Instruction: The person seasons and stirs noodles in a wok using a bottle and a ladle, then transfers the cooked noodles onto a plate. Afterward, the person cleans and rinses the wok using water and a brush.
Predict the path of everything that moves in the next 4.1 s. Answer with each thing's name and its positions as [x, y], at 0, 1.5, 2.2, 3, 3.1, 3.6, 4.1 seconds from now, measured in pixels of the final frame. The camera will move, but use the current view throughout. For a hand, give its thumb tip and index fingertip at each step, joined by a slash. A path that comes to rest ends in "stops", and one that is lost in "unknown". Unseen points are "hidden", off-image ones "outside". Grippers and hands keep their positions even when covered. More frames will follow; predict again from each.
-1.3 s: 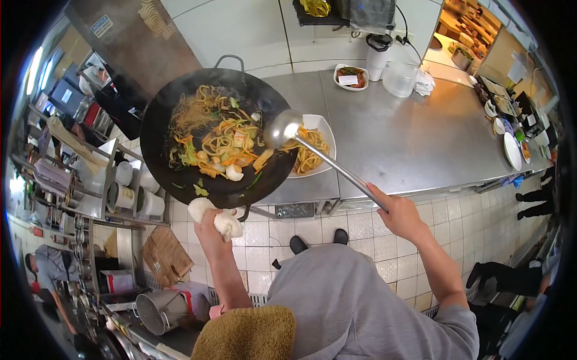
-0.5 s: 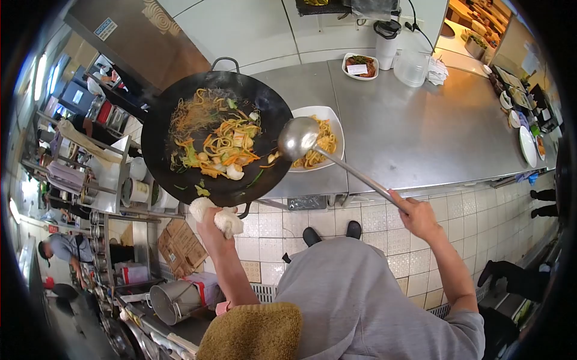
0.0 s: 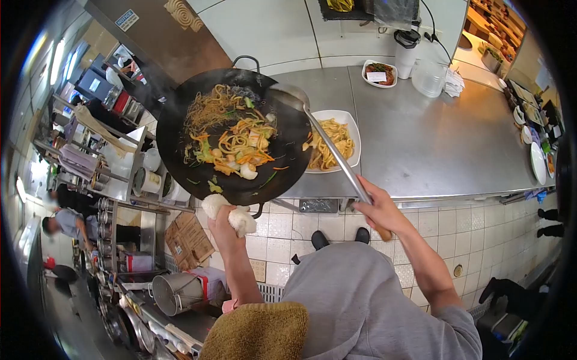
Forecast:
steel ladle with wooden grip: [334, 151] [310, 140] [366, 160] [371, 161] [358, 157] [270, 148] [296, 129]
white cloth: [229, 214] [229, 211] [234, 199] [225, 212] stops
left hand: [232, 207]/[226, 202] [232, 204]/[227, 201] [236, 191]/[230, 189] [228, 206]/[222, 200] stops
right hand: [358, 207]/[356, 175] [350, 197]/[349, 171] [413, 213]/[410, 191] [421, 201]/[415, 182] [405, 204]/[401, 183] [302, 202]/[299, 174] [323, 180]/[322, 157]

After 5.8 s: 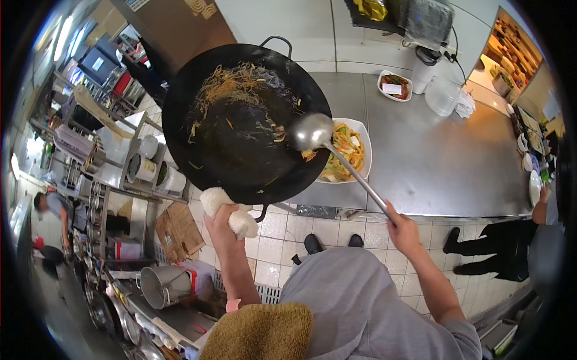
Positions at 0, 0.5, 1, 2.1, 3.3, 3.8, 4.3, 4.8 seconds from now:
black wok: [246, 124] [249, 125] [245, 127] [245, 153] outside outside outside outside
steel ladle with wooden grip: [348, 167] [351, 177] [366, 164] [404, 158] [329, 182] [266, 242] [151, 291] outside
white cloth: [229, 211] [228, 211] [228, 211] [253, 240] outside outside outside outside
left hand: [232, 205]/[224, 197] [232, 206]/[225, 197] [230, 205]/[223, 199] [249, 231]/[247, 229] outside outside outside outside
right hand: [389, 222]/[387, 200] [394, 231]/[391, 209] [413, 220]/[409, 198] [441, 206]/[439, 187] [358, 214]/[351, 216] [289, 250]/[288, 253] [174, 295]/[173, 293] [170, 347]/[168, 347]

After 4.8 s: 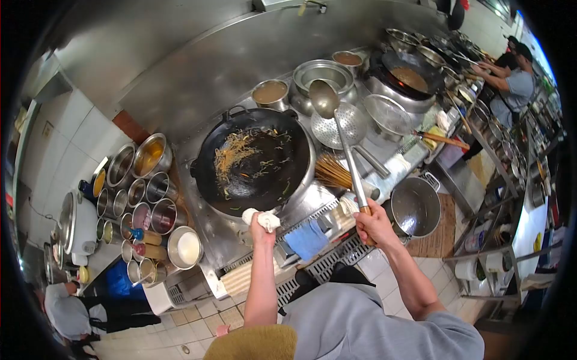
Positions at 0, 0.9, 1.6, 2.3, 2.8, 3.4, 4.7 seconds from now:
steel ladle with wooden grip: [347, 155] [319, 94] [338, 76] [295, 67] [320, 82] [338, 97] [350, 100]
white cloth: [261, 219] hidden hidden [296, 340] [312, 354] [278, 344] [355, 241]
left hand: [260, 211]/[260, 212] [301, 321]/[287, 324] [289, 331]/[288, 330] [305, 335]/[294, 340] [316, 347]/[306, 351] [281, 340]/[275, 340] [358, 244]/[353, 235]
right hand: [354, 216]/[354, 202] [329, 117]/[330, 114] [343, 94]/[342, 92] [308, 80]/[312, 81] [320, 83]/[326, 84] [348, 104]/[346, 104] [364, 111]/[364, 111]

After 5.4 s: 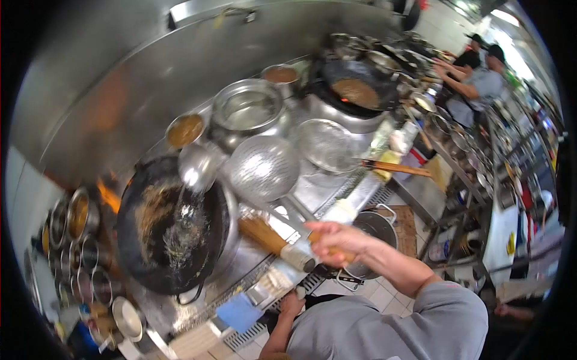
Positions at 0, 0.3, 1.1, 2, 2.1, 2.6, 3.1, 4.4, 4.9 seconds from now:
steel ladle with wooden grip: [257, 203] [279, 132] hidden hidden hidden [296, 201] stops
white cloth: [299, 292] [300, 292] [270, 354] outside outside outside outside outside outside
bamboo wok brush: [275, 243] [275, 243] [275, 243] [275, 243] [275, 243] [275, 237] [161, 243] [150, 216] [149, 225]
left hand: [306, 299]/[295, 288] [304, 298]/[295, 292] [270, 353]/[263, 355] outside outside outside outside outside outside
right hand: [316, 247]/[301, 226] [290, 172]/[292, 150] [282, 236]/[262, 234] [321, 247]/[317, 240] [331, 251]/[324, 240] [291, 263]/[289, 243] [172, 256]/[171, 248] [157, 238]/[157, 228] [159, 242]/[159, 233]

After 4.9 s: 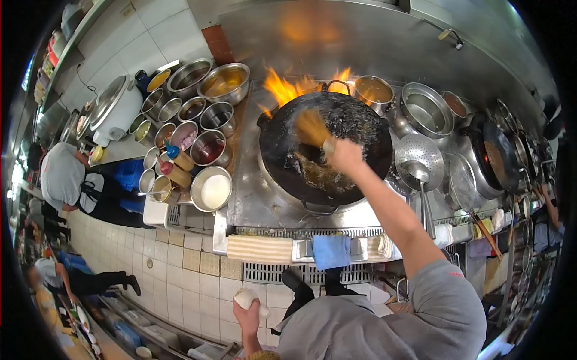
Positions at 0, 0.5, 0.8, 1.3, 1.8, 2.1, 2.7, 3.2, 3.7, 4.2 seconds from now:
white cloth: [248, 300] [254, 298] [250, 307] [244, 298] [252, 298] [291, 281] [337, 221] [329, 216] [311, 212] [311, 212]
bamboo wok brush: [317, 133] [312, 140] [312, 126] [306, 135] [310, 164] [333, 120] [312, 143] [323, 130] [393, 157] [409, 115]
left hand: [257, 300]/[246, 292] [264, 300]/[251, 289] [258, 307]/[244, 298] [253, 299]/[240, 289] [260, 300]/[248, 291] [298, 280]/[290, 269] [329, 206]/[329, 207] [328, 204]/[325, 205] [314, 204]/[307, 201] [314, 205]/[307, 201]
right hand: [330, 152]/[333, 145] [320, 162]/[325, 154] [318, 148]/[324, 142] [311, 155]/[317, 150] [329, 186]/[329, 173] [343, 140]/[347, 135] [334, 159]/[334, 153] [341, 149]/[342, 147] [429, 177]/[425, 163] [441, 140]/[441, 130]

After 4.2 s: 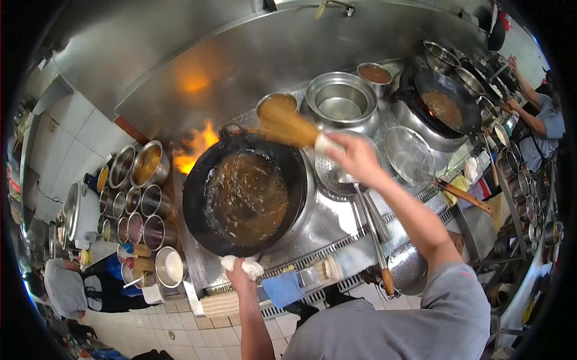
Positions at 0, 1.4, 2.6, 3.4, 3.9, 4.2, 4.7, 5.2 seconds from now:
white cloth: [243, 265] [244, 266] [246, 323] [240, 320] [238, 310] [221, 328] [222, 345] [218, 335]
bamboo wok brush: [299, 130] [312, 170] [337, 236] [337, 236] [335, 231] [318, 208] [238, 226] [237, 234]
left hand: [241, 260]/[236, 257] [242, 257]/[237, 255] [249, 314]/[243, 311] [239, 312]/[236, 307] [236, 303]/[234, 299] [219, 322]/[216, 319] [217, 337]/[215, 336] [214, 329]/[213, 326]
right hand: [329, 151]/[330, 135] [337, 207]/[339, 189] [431, 222]/[433, 223] [432, 223]/[437, 220] [342, 265]/[353, 245] [334, 264]/[339, 239] [244, 250]/[241, 235] [236, 245]/[237, 231]

